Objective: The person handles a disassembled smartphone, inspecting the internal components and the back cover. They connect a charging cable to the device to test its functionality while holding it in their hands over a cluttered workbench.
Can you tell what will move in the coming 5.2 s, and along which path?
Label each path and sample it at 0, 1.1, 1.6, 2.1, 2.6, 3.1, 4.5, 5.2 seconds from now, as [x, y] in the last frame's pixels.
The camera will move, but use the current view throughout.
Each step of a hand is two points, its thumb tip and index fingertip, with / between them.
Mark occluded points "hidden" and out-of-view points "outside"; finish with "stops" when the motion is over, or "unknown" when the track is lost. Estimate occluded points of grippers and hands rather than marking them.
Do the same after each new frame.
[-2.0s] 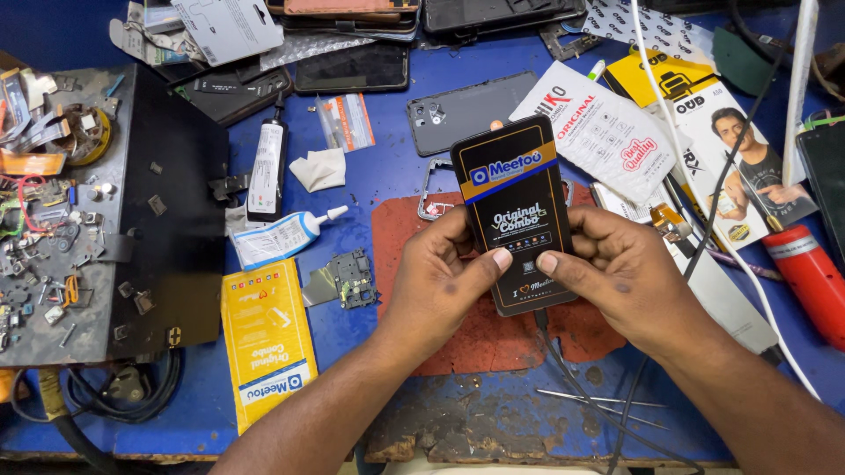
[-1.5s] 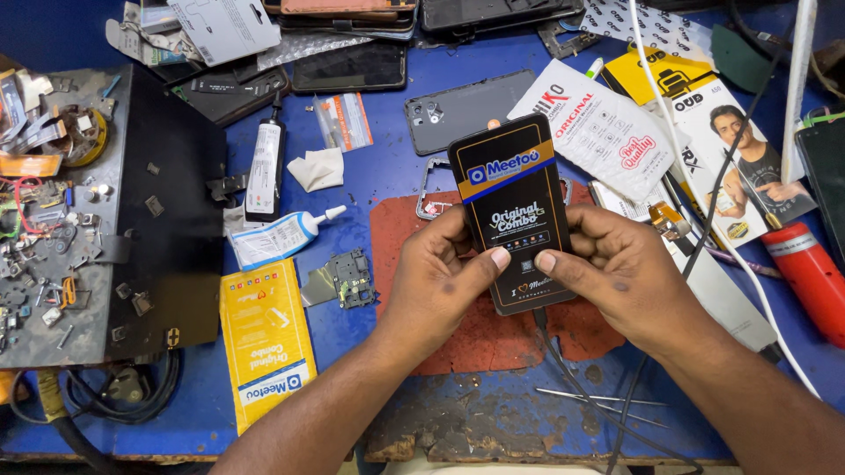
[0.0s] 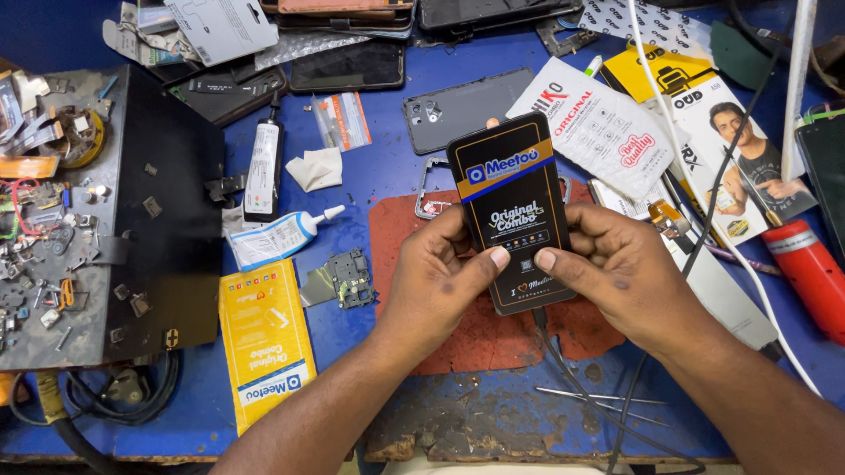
black smartphone with Meetoo screen film: [512, 212] [511, 214] [512, 213] [512, 213] [514, 214] [511, 213] [513, 214] [500, 227]
right hand: [546, 259]/[532, 230] [546, 259]/[530, 229] [545, 259]/[531, 231] [546, 260]/[531, 232] [546, 259]/[532, 230] [545, 260]/[529, 231] [547, 261]/[532, 229] [533, 274]/[515, 236]

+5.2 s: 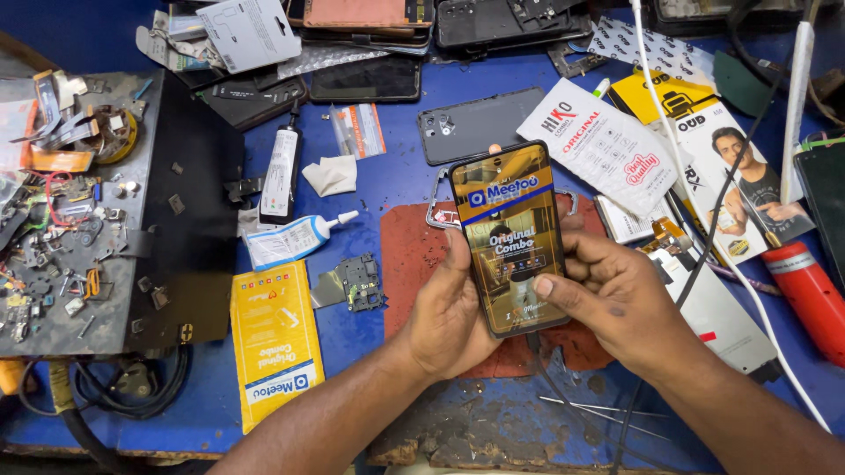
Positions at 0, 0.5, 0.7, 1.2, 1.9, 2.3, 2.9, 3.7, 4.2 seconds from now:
black smartphone with Meetoo screen film: [512, 239] [500, 238] [498, 234] [499, 236] [506, 240] [506, 240] [502, 238] [497, 229] [497, 228]
left hand: [446, 227]/[546, 217] [434, 219]/[539, 222] [436, 220]/[520, 215] [438, 223]/[518, 220] [445, 222]/[539, 227] [443, 223]/[523, 223] [438, 218]/[540, 221] [436, 215]/[521, 212] [435, 212]/[519, 207]
right hand: [542, 286]/[525, 249] [588, 240]/[597, 205] [546, 300]/[532, 262] [523, 342]/[500, 308] [563, 260]/[569, 214] [526, 322]/[514, 270] [566, 260]/[572, 214] [519, 319]/[499, 281] [512, 330]/[487, 290]

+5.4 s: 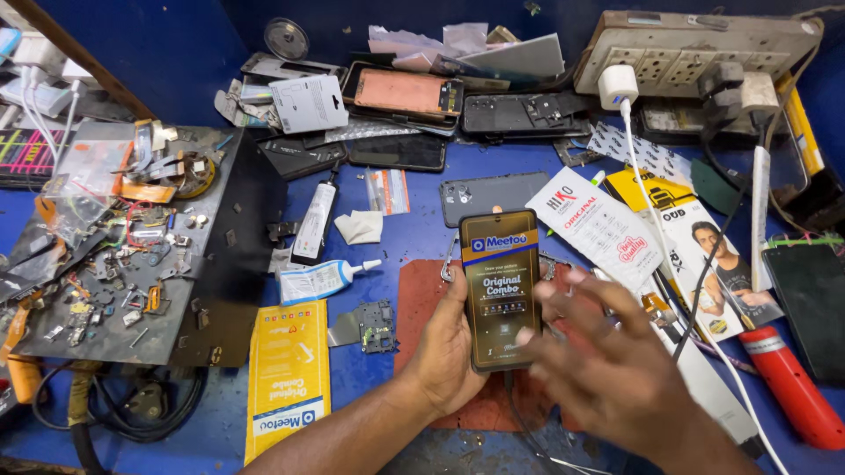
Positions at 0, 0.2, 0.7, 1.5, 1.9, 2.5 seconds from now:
right hand: [544, 358]/[533, 328] [572, 316]/[570, 291] [557, 327]/[553, 303] [559, 338]/[549, 307] [546, 347]/[536, 313] [518, 377]/[502, 337]

